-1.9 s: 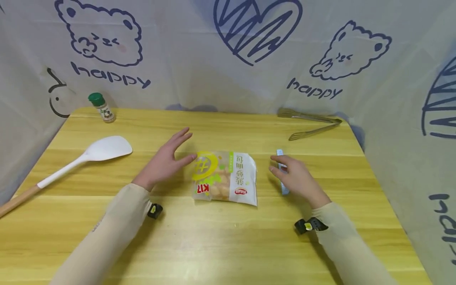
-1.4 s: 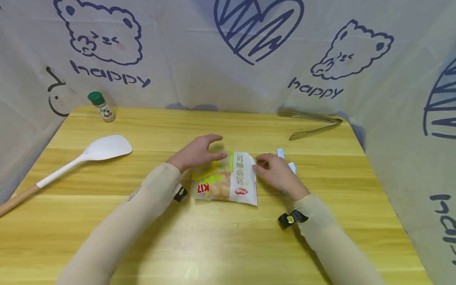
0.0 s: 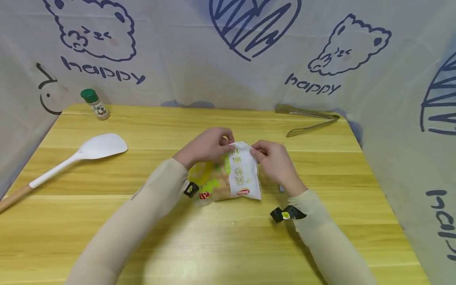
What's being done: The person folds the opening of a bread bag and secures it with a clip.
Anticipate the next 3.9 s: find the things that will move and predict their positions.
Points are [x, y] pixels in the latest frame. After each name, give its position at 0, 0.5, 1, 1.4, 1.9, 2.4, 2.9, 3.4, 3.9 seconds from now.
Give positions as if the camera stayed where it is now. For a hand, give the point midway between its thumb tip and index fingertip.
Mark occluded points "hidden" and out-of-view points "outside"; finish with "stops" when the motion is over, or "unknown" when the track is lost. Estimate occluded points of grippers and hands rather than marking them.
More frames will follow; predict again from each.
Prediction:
white and yellow bread bag: [228, 174] [236, 173] [236, 174] [235, 177] stops
left hand: [232, 147] [235, 151] [235, 153] [233, 154] [233, 157] [233, 157] [234, 160] [231, 159] [231, 158]
right hand: [247, 149] [248, 147] [248, 152] [247, 153] [247, 155] [243, 160] [242, 161] [246, 162] [247, 160]

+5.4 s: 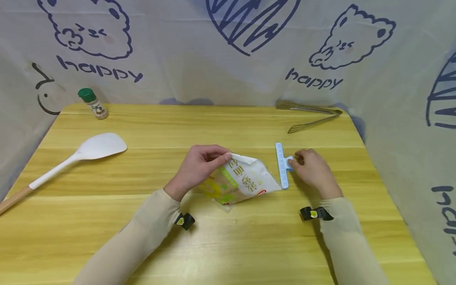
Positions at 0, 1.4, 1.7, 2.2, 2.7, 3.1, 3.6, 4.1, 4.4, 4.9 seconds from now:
light blue bag clip: [283, 165] [288, 159] [286, 164] [281, 165] [278, 165] [274, 164] [272, 165] [270, 164] [267, 162] [264, 161]
right hand: [287, 156] [287, 149] [287, 154] [282, 156] [277, 155] [275, 154] [272, 155] [270, 154] [269, 153] [266, 152]

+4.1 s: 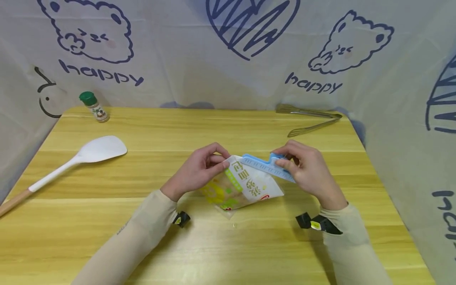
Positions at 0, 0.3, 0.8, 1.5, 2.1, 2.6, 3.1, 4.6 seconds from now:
light blue bag clip: [269, 167] [267, 165] [264, 165] [260, 164] [258, 162] [254, 161] [250, 159] [259, 164]
left hand: [227, 161] [230, 162] [228, 162] [229, 162] [227, 164] [228, 163] [229, 164] [208, 169]
right hand: [269, 157] [268, 156] [266, 155] [263, 154] [261, 154] [258, 153] [254, 151] [260, 152]

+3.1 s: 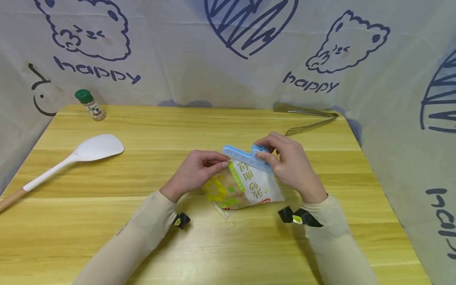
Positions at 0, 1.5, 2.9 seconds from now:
white and yellow bread bag: [242, 182] [236, 190] [223, 181]
light blue bag clip: [248, 158] [257, 163] [246, 163]
left hand: [228, 163] [206, 168] [196, 158]

